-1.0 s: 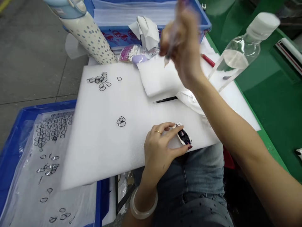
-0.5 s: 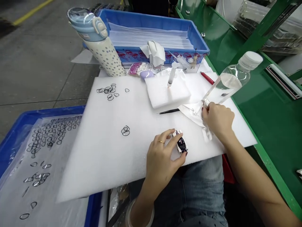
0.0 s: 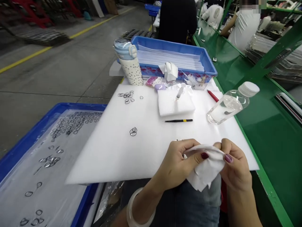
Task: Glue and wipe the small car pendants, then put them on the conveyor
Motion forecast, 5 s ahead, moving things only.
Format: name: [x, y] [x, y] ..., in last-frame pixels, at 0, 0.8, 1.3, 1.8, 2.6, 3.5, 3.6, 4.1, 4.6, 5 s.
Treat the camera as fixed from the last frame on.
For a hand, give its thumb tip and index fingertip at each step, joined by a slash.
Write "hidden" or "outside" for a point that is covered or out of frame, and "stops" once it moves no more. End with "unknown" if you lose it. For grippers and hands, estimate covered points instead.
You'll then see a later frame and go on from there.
white wiping cloth: [205, 167] hidden hidden [216, 166] [178, 154] [192, 152] [191, 153] [190, 152] [190, 152] [191, 156]
small black-rimmed window piece: [134, 131] [134, 131] [134, 131] [168, 146] hidden hidden hidden hidden hidden hidden
left hand: [212, 152]/[207, 158] [130, 131]/[131, 127] [131, 131]/[133, 130] [166, 147]/[169, 142] [172, 154]/[173, 153] [181, 154]/[183, 151] [181, 155]/[183, 151] [176, 154]/[178, 144] [175, 153]/[178, 144] [180, 156]/[181, 143]

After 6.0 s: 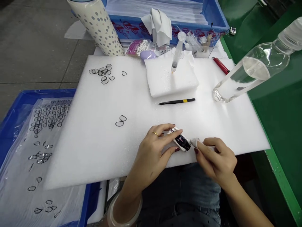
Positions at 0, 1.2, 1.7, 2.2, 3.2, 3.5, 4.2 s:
white wiping cloth: [197, 143] [191, 146] [196, 144] [191, 138] [212, 111] stops
left hand: [175, 144]/[183, 131] [175, 143]/[182, 131] [176, 143]/[182, 131] [175, 143]/[182, 131] [177, 143]/[181, 131] [168, 140]/[171, 124] [172, 141]/[179, 134]
right hand: [200, 147]/[193, 144] [192, 147]/[188, 143] [195, 146]/[191, 143] [193, 143]/[188, 137] [192, 151]/[185, 146] [178, 148]/[179, 130] [193, 149]/[186, 144]

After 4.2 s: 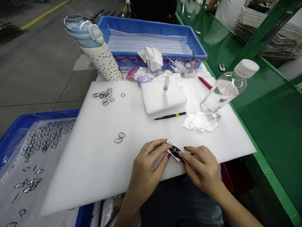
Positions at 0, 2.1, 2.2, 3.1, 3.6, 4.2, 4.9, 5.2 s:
clear glue syringe: [166, 83] [166, 83] [166, 83] [191, 98] [211, 139] [208, 141] [202, 148] [202, 79]
black and white car pendant: [175, 151] [297, 172] [297, 172] [297, 172] hidden hidden hidden hidden
black and white car pendant: [222, 67] [259, 108] [272, 116] [177, 160] [175, 153] [175, 154] [175, 152] [177, 155]
right hand: [187, 158]/[179, 153] [254, 111]/[255, 107] [262, 119]/[265, 113] [176, 105]/[173, 105] [236, 125]/[210, 148] [232, 123]/[205, 152] [232, 135]/[204, 163] [177, 78]/[172, 101]

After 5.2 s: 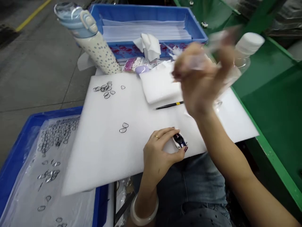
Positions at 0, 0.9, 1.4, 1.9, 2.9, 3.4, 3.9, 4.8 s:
clear glue syringe: [201, 58] [166, 80] stops
white wiping cloth: [201, 113] [212, 144] [213, 164] [296, 79] [285, 49] [257, 87] [224, 131] [168, 147]
black and white car pendant: [179, 141] [173, 134] stops
small black-rimmed window piece: [123, 131] [123, 131] [123, 131] [123, 130] [144, 142] [146, 146] [144, 145] [159, 141]
clear plastic bottle with white cap: [238, 63] [238, 63] [238, 63] [238, 63] [239, 74] [227, 70] stops
left hand: [178, 146]/[178, 132] [203, 131]/[205, 132] [217, 131]/[214, 141] [119, 128]/[120, 132] [137, 140]/[147, 144] [142, 142]/[148, 138] [143, 141]/[146, 143] [162, 147]/[164, 144]
right hand: [174, 59]/[171, 84] [212, 116]/[208, 129] [222, 131]/[215, 142] outside [265, 56]/[271, 52] unknown

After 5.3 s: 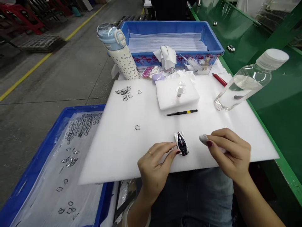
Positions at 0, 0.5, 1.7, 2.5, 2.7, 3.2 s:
white wiping cloth: [205, 139] [192, 143] [191, 141] [195, 148] [194, 148] [191, 151]
left hand: [177, 149]/[178, 146] [179, 147]/[178, 139] [180, 149]/[183, 131] [178, 146]/[179, 138] stops
right hand: [208, 140]/[201, 139] [189, 143]/[185, 143] [190, 142]/[186, 141] [192, 149]/[188, 145] [192, 149]/[187, 145] [188, 156]/[182, 152]

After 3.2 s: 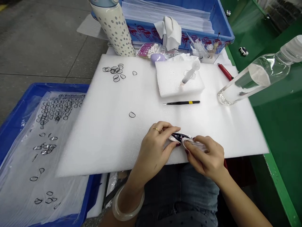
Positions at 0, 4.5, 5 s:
white wiping cloth: [193, 144] hidden [225, 121]
black and white car pendant: [179, 137] outside outside

